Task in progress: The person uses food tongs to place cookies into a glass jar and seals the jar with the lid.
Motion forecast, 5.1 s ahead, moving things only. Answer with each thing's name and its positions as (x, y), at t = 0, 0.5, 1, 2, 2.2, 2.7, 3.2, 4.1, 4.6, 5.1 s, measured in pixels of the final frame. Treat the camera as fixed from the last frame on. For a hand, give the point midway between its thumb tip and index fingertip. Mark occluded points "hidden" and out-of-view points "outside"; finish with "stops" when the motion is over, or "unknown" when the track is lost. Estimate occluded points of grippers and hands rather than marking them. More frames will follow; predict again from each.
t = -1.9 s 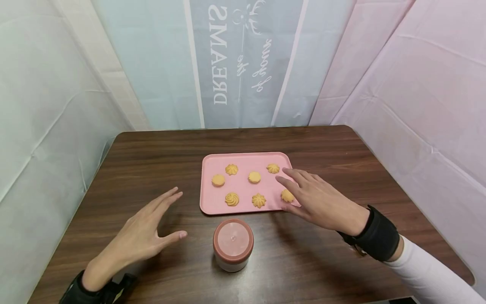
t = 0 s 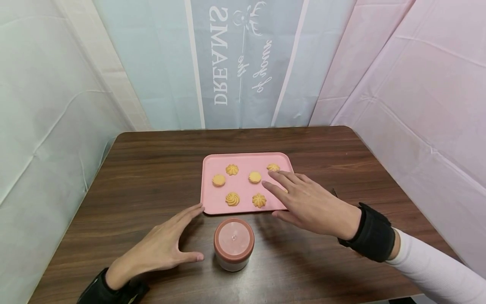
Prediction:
left hand: (206, 232) (209, 235) (212, 234) (223, 239) (225, 240) (229, 244) (233, 246) (236, 248) (237, 250) (240, 251)
right hand: (273, 201) (270, 201) (264, 205) (254, 214) (253, 215) (251, 220) (242, 229) (229, 252) (226, 256) (229, 258)

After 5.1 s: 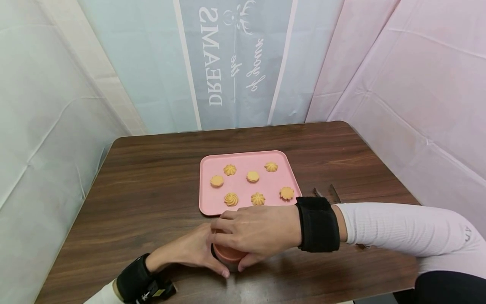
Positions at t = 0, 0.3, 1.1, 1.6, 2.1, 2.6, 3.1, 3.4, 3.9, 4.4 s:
right hand: (227, 259) (228, 259) (228, 259) (232, 261) (235, 260) (219, 258) (227, 252) (230, 253) (233, 253) (213, 248)

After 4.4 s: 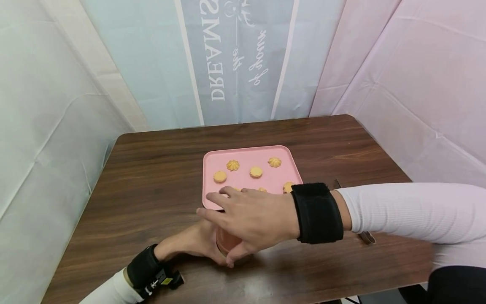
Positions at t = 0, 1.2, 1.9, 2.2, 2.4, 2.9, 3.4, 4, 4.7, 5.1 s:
reddish-brown jar lid: (232, 237) (233, 237) (233, 237) (234, 236) (236, 233) (246, 214) (257, 206) (266, 208) (273, 220) (273, 225)
right hand: (215, 242) (235, 249) (236, 249) (237, 247) (238, 244) (249, 223) (261, 215) (269, 216) (274, 229) (275, 234)

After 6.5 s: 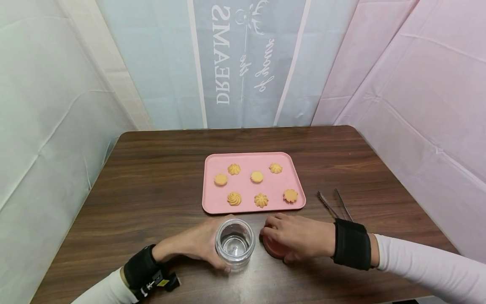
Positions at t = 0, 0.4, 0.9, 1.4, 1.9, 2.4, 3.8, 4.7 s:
right hand: (278, 251) (277, 251) (278, 251) (276, 252) (273, 249) (277, 236) (304, 195) (323, 199)

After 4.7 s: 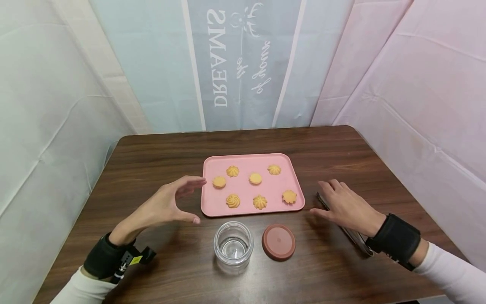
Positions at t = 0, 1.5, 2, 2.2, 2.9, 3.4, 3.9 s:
left hand: (204, 202) (201, 199) (201, 199) (201, 199) (200, 199) (199, 197) (197, 195)
right hand: (321, 200) (339, 209) (343, 209) (344, 212) (344, 214) stops

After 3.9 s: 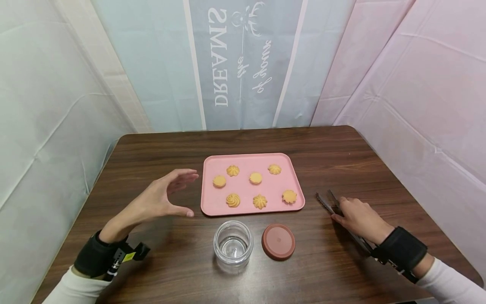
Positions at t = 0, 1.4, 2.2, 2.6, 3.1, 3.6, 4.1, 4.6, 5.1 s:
metal food tongs: (344, 220) (351, 203) (328, 188) (314, 186) (298, 186) (283, 185) (271, 188) (263, 185) (258, 185)
left hand: (197, 194) (193, 193) (198, 188) (204, 184) (214, 181) (223, 178) (231, 179) (237, 180) (241, 182)
right hand: (343, 217) (347, 202) (326, 190) (312, 188) (297, 189) (283, 189) (272, 191) (263, 189) (258, 189)

